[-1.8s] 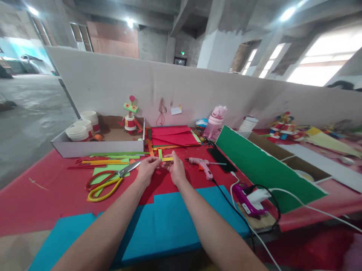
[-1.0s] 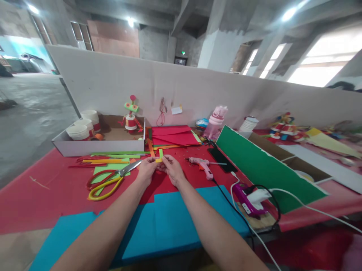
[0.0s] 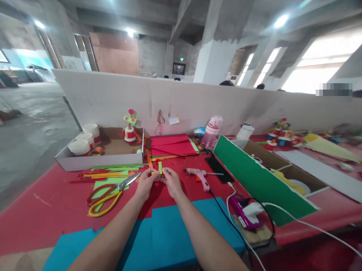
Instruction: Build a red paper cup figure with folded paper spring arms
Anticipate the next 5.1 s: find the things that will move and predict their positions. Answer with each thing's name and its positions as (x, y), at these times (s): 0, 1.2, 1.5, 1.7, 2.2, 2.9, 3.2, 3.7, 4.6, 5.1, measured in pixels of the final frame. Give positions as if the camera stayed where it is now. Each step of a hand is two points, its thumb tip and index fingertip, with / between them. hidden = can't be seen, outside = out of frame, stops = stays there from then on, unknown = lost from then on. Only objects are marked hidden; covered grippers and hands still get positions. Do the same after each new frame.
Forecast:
right hand: (162, 168)/(161, 171) (161, 171)/(161, 170) (166, 167)/(167, 167) (170, 169)/(168, 171) (163, 168)/(161, 169) (157, 168)/(158, 168) (158, 169)/(157, 166) (159, 168)/(159, 167) (159, 168)/(159, 168) (164, 165)/(161, 166)

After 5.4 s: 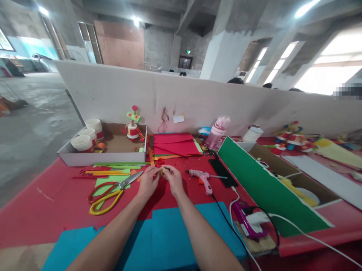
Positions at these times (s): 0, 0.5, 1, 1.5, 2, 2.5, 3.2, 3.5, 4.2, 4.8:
left hand: (160, 173)/(164, 171) (160, 170)/(161, 167) (163, 173)/(161, 172) (159, 170)/(157, 167) (160, 171)/(158, 169) stops

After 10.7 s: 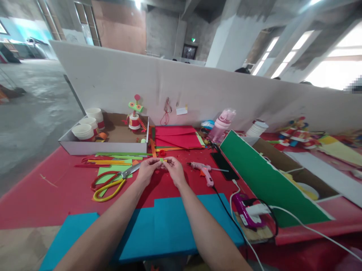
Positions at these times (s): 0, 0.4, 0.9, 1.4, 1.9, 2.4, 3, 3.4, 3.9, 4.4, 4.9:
right hand: (163, 161)/(164, 160) (164, 161)/(164, 160) (164, 161)/(165, 161) (168, 158)/(165, 161) (165, 160)/(166, 161) (164, 161)/(166, 161) (165, 160)/(165, 159) (163, 162)/(164, 160) (163, 161)/(165, 160) (167, 161)/(168, 161) (206, 177)/(209, 174)

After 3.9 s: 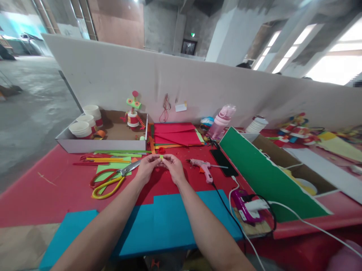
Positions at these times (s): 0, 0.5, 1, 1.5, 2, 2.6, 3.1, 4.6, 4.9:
pink hot glue gun: (204, 166) (204, 166) (203, 166) (192, 165) (186, 168) (186, 168) (186, 168) (189, 164) (182, 161)
right hand: (162, 159)/(163, 157) (166, 158)/(167, 158) (205, 173)/(208, 170) (196, 172)/(197, 168) (171, 161)/(172, 157) (165, 159)/(166, 157) (166, 159)/(168, 159) (193, 163)/(190, 167) (184, 164)/(183, 162)

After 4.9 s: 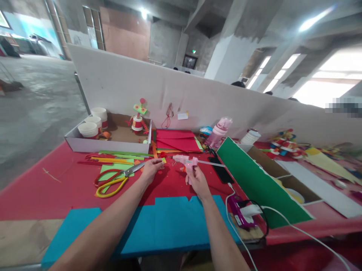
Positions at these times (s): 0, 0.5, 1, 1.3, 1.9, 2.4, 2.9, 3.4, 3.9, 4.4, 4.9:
pink hot glue gun: (188, 163) (181, 165) (181, 165) (181, 166) (179, 166) (179, 166) (188, 165) (195, 165) (196, 165) (201, 168) (201, 168)
right hand: (187, 168)/(185, 166) (180, 171)/(181, 163) stops

